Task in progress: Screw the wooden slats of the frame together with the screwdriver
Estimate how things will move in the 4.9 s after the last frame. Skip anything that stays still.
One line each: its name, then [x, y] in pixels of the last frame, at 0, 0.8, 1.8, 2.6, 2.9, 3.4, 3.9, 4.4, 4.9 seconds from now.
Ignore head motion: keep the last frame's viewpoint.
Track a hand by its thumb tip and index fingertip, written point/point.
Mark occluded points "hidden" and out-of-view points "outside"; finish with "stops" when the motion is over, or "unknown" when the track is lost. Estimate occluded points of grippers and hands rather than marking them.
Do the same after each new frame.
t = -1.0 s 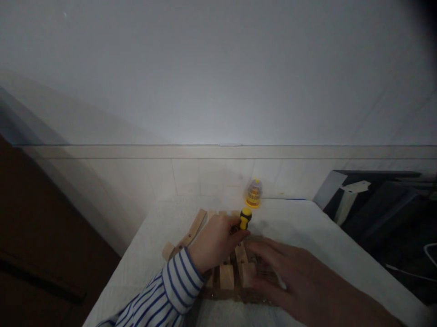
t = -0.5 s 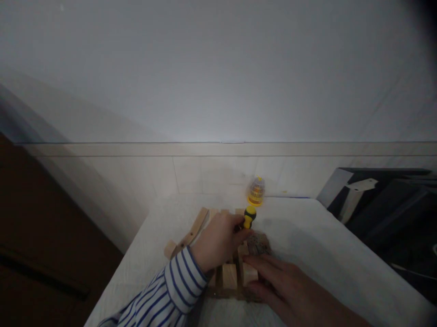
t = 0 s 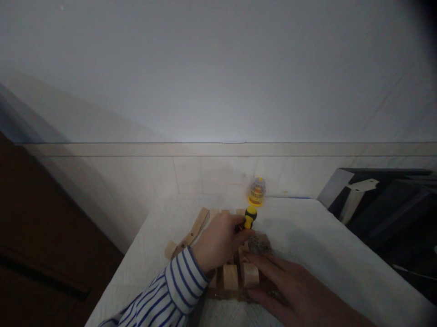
left hand: [253, 232]/[245, 240] [252, 231]/[255, 230] [249, 232]/[252, 233] [253, 231]/[258, 228] [253, 232]/[255, 231] [253, 233]/[256, 231] [252, 232]/[255, 233] [249, 232]/[255, 233] [253, 232]/[256, 227]
right hand: [255, 288]/[241, 264] [246, 215]/[237, 204] [245, 217]/[238, 208] [247, 217]/[242, 204] [249, 217]/[240, 209] stops

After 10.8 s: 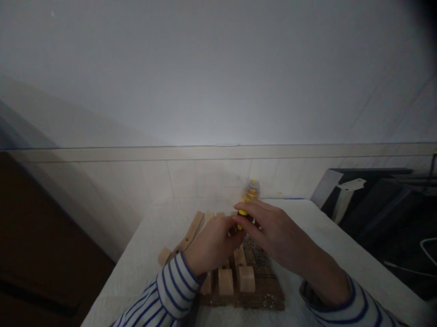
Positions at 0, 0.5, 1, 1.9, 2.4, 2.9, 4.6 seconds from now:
right hand: [239, 219]/[232, 213] [239, 219]/[233, 204] [241, 220]/[231, 208] [239, 221]/[232, 209] [242, 219]/[234, 210] [241, 220]/[235, 212] [243, 218]/[235, 205]

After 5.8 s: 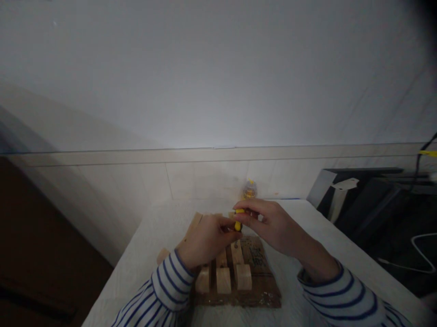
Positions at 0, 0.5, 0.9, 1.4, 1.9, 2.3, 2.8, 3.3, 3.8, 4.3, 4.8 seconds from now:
right hand: [237, 216]/[233, 213] [237, 216]/[229, 211] [235, 217]/[230, 213] [234, 217]/[232, 213] [234, 217]/[231, 211] [237, 216]/[230, 208] [236, 217]/[233, 213] [236, 216]/[236, 215] [235, 217]/[230, 205] [234, 217]/[231, 214] [232, 217]/[235, 218]

